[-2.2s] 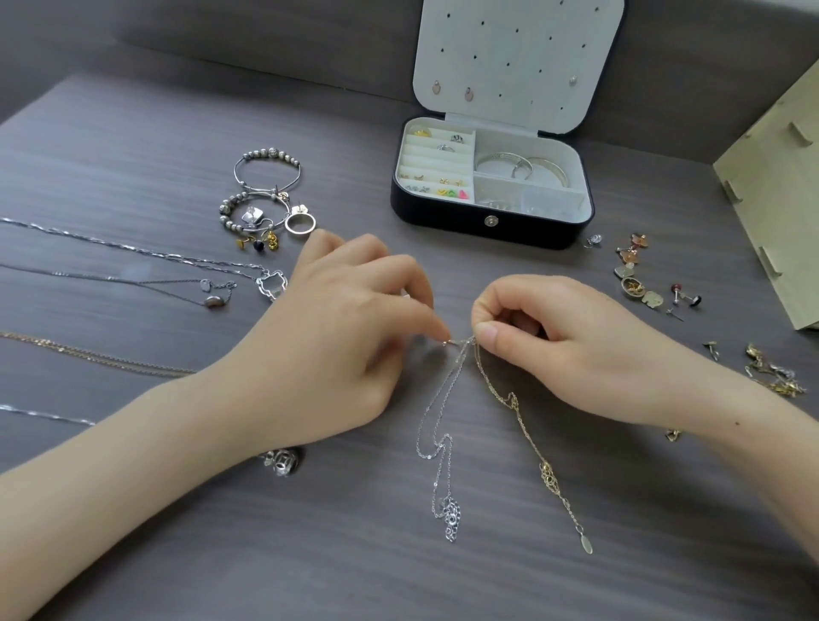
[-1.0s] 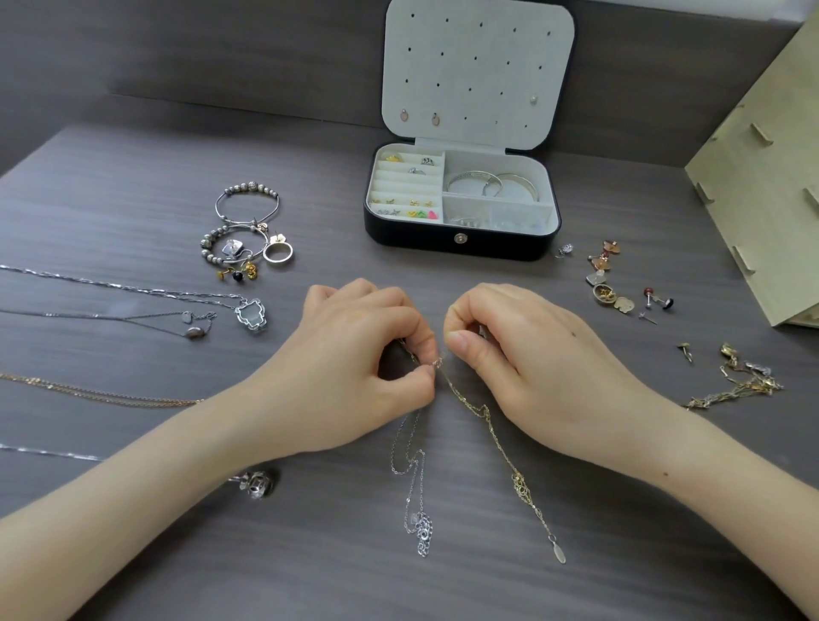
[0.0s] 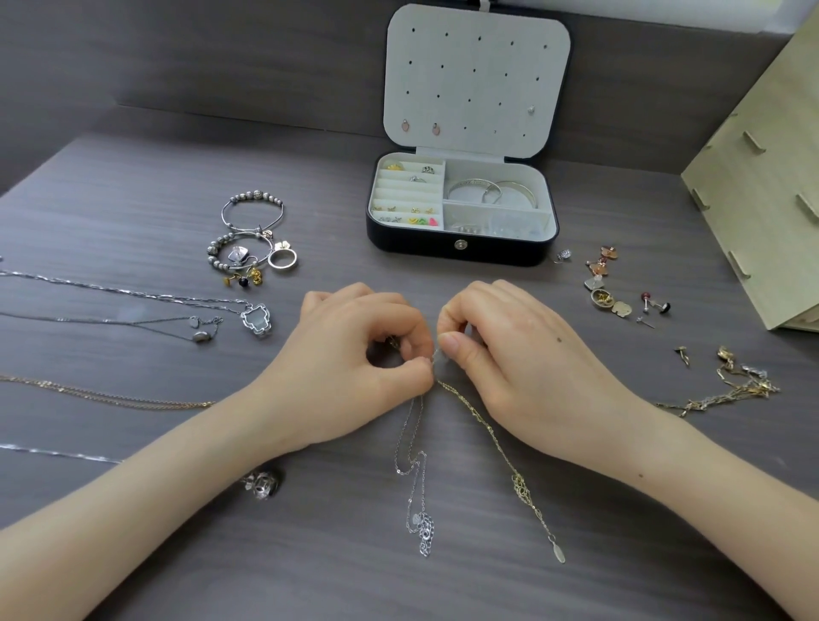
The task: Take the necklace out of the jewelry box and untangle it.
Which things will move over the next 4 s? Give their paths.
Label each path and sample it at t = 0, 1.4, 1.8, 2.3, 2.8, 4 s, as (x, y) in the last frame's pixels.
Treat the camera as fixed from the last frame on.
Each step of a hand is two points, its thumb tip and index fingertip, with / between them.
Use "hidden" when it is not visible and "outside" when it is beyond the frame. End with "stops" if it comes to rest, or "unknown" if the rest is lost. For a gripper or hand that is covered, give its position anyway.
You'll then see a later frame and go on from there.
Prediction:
thin gold necklace with butterfly pendant: (486, 425) (486, 425) (484, 424) (482, 425) (465, 406) (430, 368)
left hand: (437, 365)/(420, 374) (424, 369)/(415, 357) (441, 349)/(433, 353) (442, 352)/(427, 356) (445, 337)/(438, 352) (423, 325)/(422, 332)
right hand: (442, 332)/(446, 344) (441, 329)/(439, 349) (435, 326)/(432, 340) (524, 540)/(516, 497) (503, 460)/(509, 470) (452, 319)/(434, 314)

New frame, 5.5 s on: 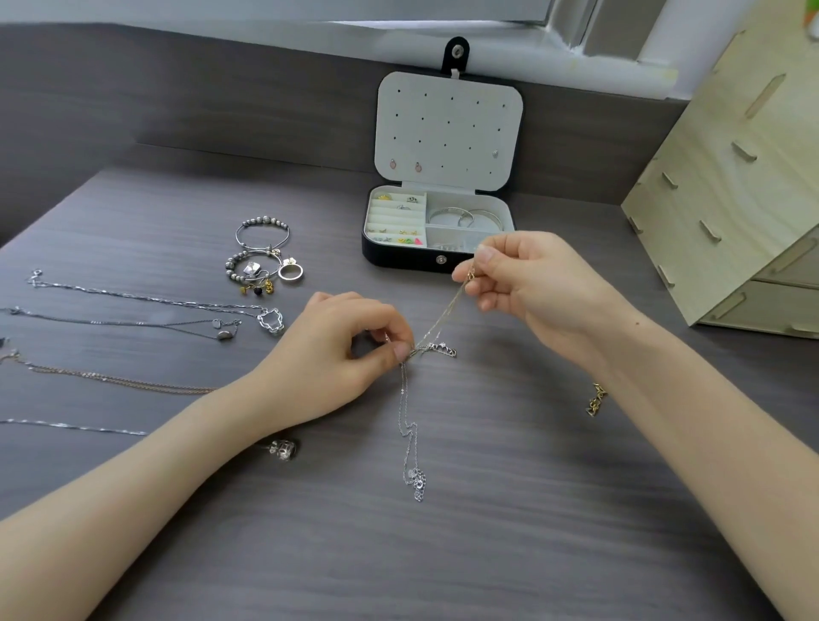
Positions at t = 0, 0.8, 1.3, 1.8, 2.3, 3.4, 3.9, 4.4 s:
thin gold necklace with butterfly pendant: (444, 314) (440, 315) (428, 327) (425, 337) (422, 339) (417, 349) (420, 344) (421, 339)
thin silver necklace with lettered pendant: (407, 424) (411, 417) (410, 417) (408, 403) (409, 411) (409, 411) (407, 403) (405, 394)
left hand: (409, 345)/(410, 353) (400, 375)/(432, 376) (389, 374)/(417, 376) (365, 372)/(406, 378) (367, 378)/(407, 386) (339, 352)/(409, 373) (342, 352)/(406, 375) (339, 345)/(403, 361)
right hand: (474, 251)/(469, 268) (483, 232)/(480, 240) (427, 348)/(446, 349) (466, 376)/(487, 385) (441, 395)/(475, 408) (420, 330)/(426, 334) (426, 320)/(433, 323) (442, 317)/(433, 312)

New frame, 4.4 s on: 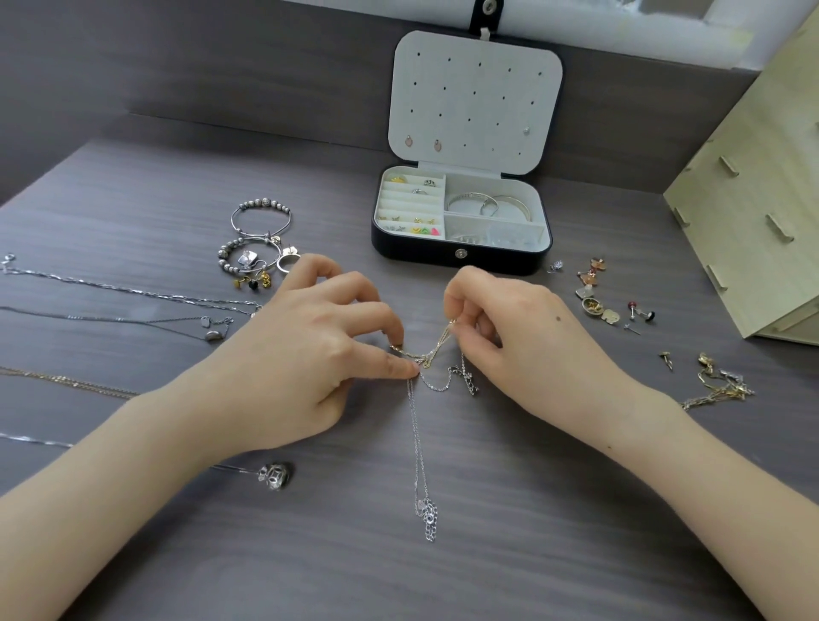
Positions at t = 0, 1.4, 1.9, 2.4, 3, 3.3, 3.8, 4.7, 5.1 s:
thin gold necklace with butterfly pendant: (436, 347) (448, 324) (451, 322) (420, 257) (425, 314) (428, 320) (427, 346) (425, 364) (423, 356)
thin silver necklace with lettered pendant: (416, 410) (429, 370) (429, 371) (428, 365) (429, 382) (430, 381) (460, 398) (451, 401) (451, 401)
left hand: (341, 353)/(414, 370) (388, 322)/(416, 324) (361, 335)/(414, 323) (354, 344)/(419, 335) (353, 358)/(425, 353) (344, 355)/(429, 360) (333, 372)/(426, 384) (288, 309)/(359, 340) (330, 347)/(401, 360)
right hand: (461, 321)/(451, 316) (458, 304)/(472, 306) (471, 272)/(479, 284) (428, 146)/(427, 159) (428, 296)/(440, 296) (462, 354)/(481, 348) (506, 421)/(512, 401) (364, 327)/(372, 306) (404, 317)/(431, 313)

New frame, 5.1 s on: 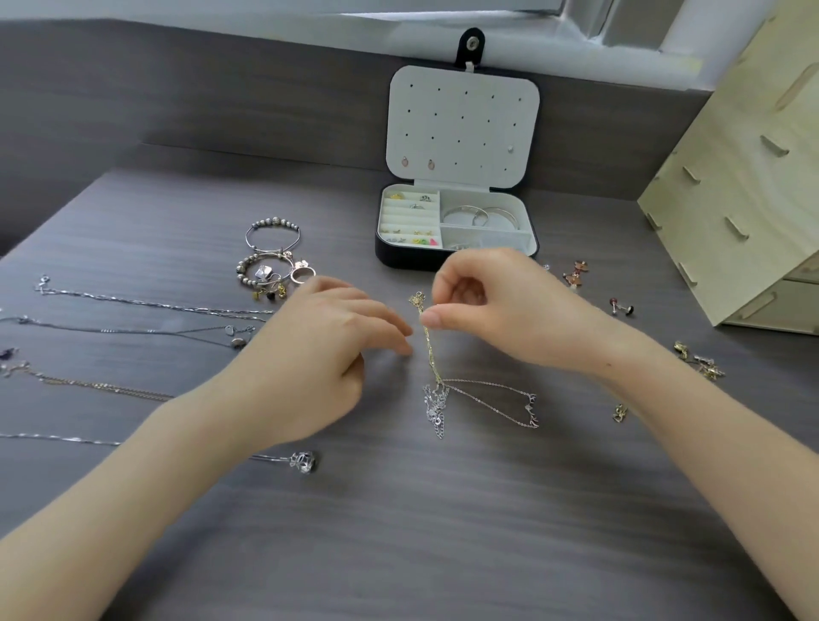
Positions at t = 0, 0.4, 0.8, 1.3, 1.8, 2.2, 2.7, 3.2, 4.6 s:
thin gold necklace with butterfly pendant: (430, 351) (464, 368) (472, 359) (462, 353) (452, 362) (452, 362) (435, 347) (444, 353) (465, 346)
thin silver necklace with lettered pendant: (452, 389) (452, 389) (467, 386) (467, 380) (448, 379) (451, 388) (455, 391) (448, 384) (455, 379)
left hand: (348, 345)/(410, 357) (364, 368)/(440, 351) (367, 374)/(434, 372) (371, 374)/(442, 379) (368, 368)/(426, 375) (366, 368)/(421, 382) (374, 373)/(442, 385) (382, 363)/(429, 385) (405, 351)/(463, 364)
right hand: (411, 318)/(436, 312) (494, 334)/(520, 331) (493, 302)/(515, 306) (464, 297)/(484, 292) (452, 384)/(474, 386) (463, 399)/(487, 406) (427, 358)/(454, 361) (441, 347)/(464, 354) (458, 355)/(483, 348)

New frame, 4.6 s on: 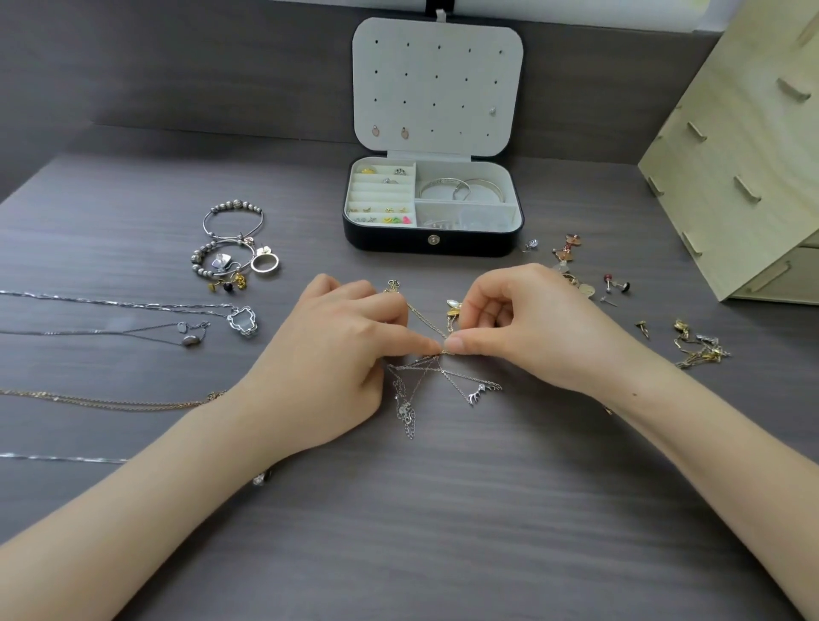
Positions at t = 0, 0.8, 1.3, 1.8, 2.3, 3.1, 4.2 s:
thin gold necklace with butterfly pendant: (439, 335) (443, 345) (449, 349) (444, 346) (437, 342) stops
left hand: (370, 345)/(440, 354) (370, 349)/(421, 342) (369, 359)/(435, 358) (360, 357)/(435, 367) (355, 355)/(429, 367) (351, 338)/(389, 341) (349, 343)/(411, 360)
right hand: (434, 345)/(461, 337) (435, 329)/(438, 333) (428, 340)/(432, 340) (419, 334)/(431, 330) (411, 320)/(417, 316) (487, 343)/(430, 352) (496, 343)/(460, 356)

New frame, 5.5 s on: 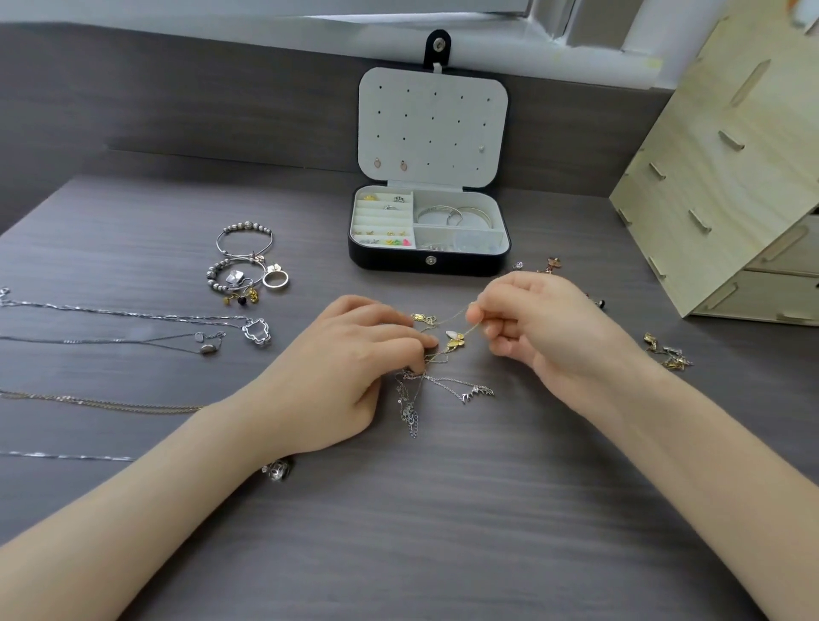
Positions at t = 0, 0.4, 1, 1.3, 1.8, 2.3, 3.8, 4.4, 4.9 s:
thin gold necklace with butterfly pendant: (454, 337) (460, 346) (466, 346) (463, 345) (468, 321) (427, 315) (426, 324) (423, 325) (448, 296)
left hand: (364, 365)/(415, 370) (371, 357)/(422, 364) (372, 359)/(422, 343) (374, 361)/(419, 344) (372, 366)/(430, 369) (372, 372)/(428, 378) (354, 379)/(426, 382) (413, 325)/(406, 338) (432, 319)/(424, 327)
right hand: (476, 307)/(475, 306) (479, 323)/(476, 315) (485, 301)/(477, 298) (489, 307)/(479, 306) (488, 257)/(486, 248) (415, 232)/(418, 220) (461, 299)/(458, 310) (461, 284)/(458, 293) (461, 284)/(458, 292)

